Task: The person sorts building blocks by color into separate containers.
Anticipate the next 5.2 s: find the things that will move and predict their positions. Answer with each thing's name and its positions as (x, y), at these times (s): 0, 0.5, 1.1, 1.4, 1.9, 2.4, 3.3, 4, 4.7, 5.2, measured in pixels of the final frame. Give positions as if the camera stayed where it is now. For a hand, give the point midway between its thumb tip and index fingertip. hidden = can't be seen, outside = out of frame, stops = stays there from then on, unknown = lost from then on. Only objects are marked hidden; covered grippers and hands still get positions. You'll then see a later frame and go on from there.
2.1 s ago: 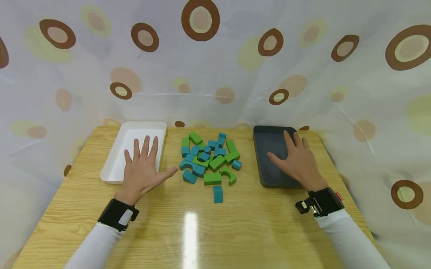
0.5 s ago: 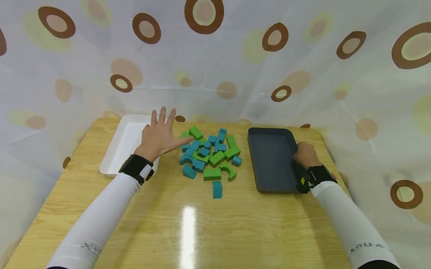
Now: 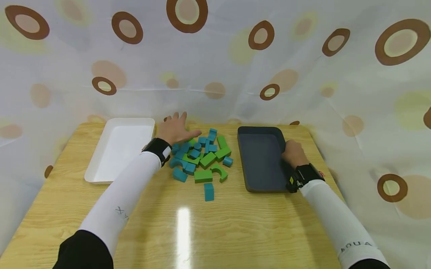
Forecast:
left hand: (198, 123) (198, 137) (239, 134) (263, 156) (271, 167) (267, 141) (225, 138) (229, 146) (253, 141) (257, 154)

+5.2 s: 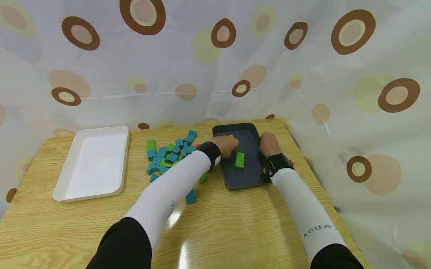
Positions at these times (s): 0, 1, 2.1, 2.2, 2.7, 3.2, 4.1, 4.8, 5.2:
left hand: (234, 152) (217, 131) (160, 140) (160, 140) (189, 129) (235, 140) (230, 139) (182, 123) (180, 138)

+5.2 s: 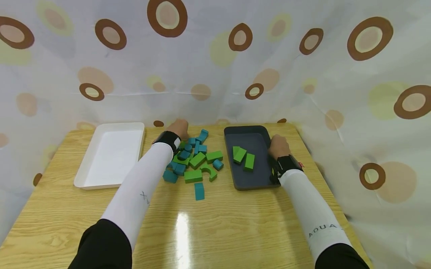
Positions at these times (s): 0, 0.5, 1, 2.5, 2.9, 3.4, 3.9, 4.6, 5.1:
left hand: (192, 137) (191, 141) (207, 127) (240, 131) (228, 132) (224, 154) (230, 146) (253, 144) (263, 149)

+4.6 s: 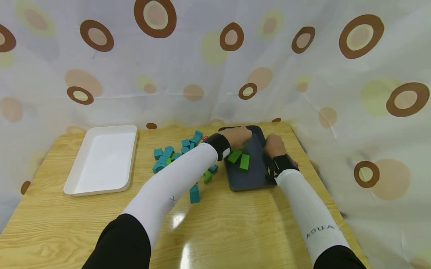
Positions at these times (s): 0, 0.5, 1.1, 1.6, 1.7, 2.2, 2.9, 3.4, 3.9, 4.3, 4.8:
green arch block: (207, 176) (207, 176) (207, 176) (207, 176) (207, 176) (207, 176) (212, 174) (238, 147) (237, 146) stops
left hand: (248, 145) (258, 150) (256, 151) (237, 139) (234, 139) (220, 155) (217, 176) (245, 150) (249, 143) (247, 148) (238, 143)

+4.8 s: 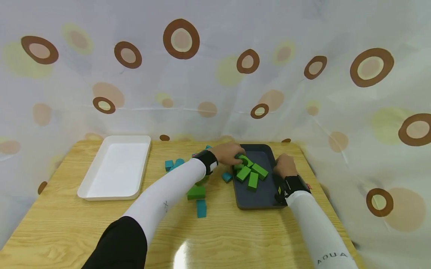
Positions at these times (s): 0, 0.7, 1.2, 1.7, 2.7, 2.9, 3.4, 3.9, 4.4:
green rectangular block: (201, 176) (201, 176) (197, 182) (211, 182) hidden hidden (254, 175) stops
left hand: (248, 158) (216, 172) (213, 175) (225, 180) (262, 175) (262, 176) (255, 160) (215, 161) (211, 189)

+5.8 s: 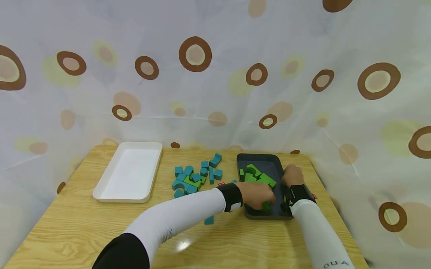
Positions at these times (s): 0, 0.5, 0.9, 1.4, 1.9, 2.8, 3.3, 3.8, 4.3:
green arch block: (192, 182) (192, 182) (192, 182) (192, 182) (198, 182) (238, 180) (265, 195) (262, 202) (262, 202)
left hand: (270, 204) (268, 205) (251, 190) (218, 171) (207, 185) (244, 184) (272, 194) (271, 189) (233, 170)

